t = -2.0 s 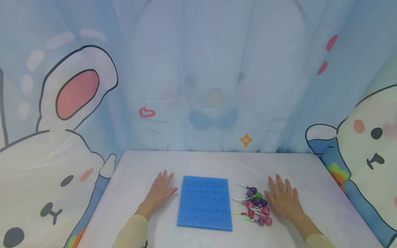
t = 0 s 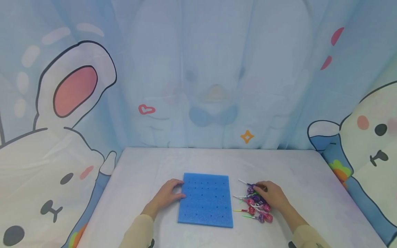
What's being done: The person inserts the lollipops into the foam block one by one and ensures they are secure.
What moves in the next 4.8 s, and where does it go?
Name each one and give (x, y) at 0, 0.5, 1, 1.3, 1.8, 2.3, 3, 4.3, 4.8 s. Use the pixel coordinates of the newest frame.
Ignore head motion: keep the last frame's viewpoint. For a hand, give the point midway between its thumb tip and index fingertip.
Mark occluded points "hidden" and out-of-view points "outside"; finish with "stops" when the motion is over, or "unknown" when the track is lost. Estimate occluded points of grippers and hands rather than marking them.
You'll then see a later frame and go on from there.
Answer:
purple lollipop with white stick: (254, 187) (255, 186) (251, 177) (244, 171) (238, 167) (230, 165) (212, 167) (198, 173) (196, 173)
right hand: (264, 185) (264, 184) (260, 175) (253, 169) (247, 165) (240, 163) (222, 165) (208, 171) (206, 172)

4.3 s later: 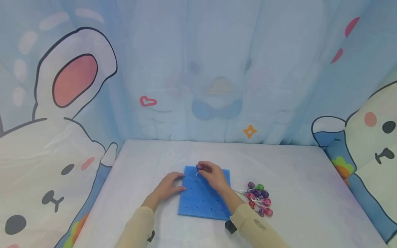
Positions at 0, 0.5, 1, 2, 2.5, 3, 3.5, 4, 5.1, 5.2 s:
right hand: (210, 165) (207, 166) (207, 166) (234, 169) (247, 169) (263, 171) (270, 179) (269, 182) (268, 178) (269, 177)

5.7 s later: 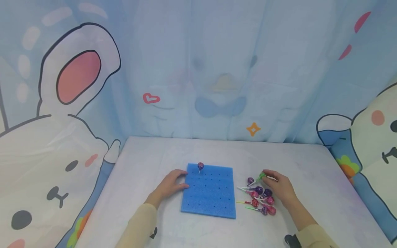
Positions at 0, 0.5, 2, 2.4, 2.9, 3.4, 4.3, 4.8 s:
green lollipop: (262, 176) (255, 168) (220, 163) (217, 164) stops
right hand: (271, 172) (266, 165) (230, 160) (228, 162) (226, 163) stops

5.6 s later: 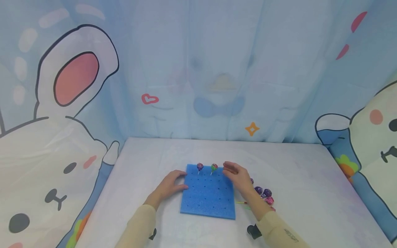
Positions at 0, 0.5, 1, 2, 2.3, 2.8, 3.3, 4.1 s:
purple lollipop with green stick: (251, 181) (251, 181) (251, 181) (251, 181) (250, 181) (250, 180) (251, 176) (247, 168)
right hand: (234, 165) (248, 166) (260, 169) (260, 174) (259, 177) (257, 177) (258, 174) (255, 165)

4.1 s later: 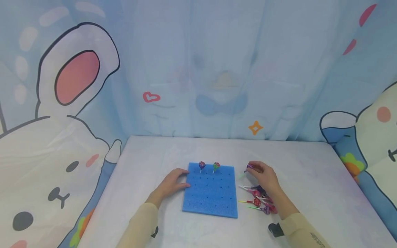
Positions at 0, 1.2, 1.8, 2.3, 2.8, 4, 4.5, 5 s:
purple lollipop with green stick: (249, 167) (239, 162) (237, 162) (233, 163) stops
right hand: (258, 164) (247, 160) (245, 160) (242, 162) (240, 164) (247, 166) (261, 170) (273, 175)

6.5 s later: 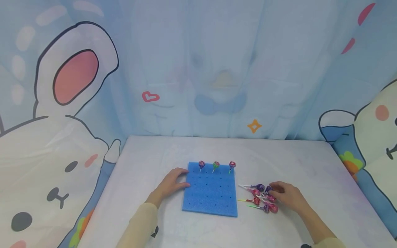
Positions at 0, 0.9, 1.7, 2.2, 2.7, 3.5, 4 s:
dark purple lollipop with white stick: (270, 189) (270, 182) (257, 174) (233, 172) (212, 169) (207, 170) (204, 170)
right hand: (278, 187) (278, 178) (265, 172) (242, 171) (222, 168) (216, 169) (214, 169)

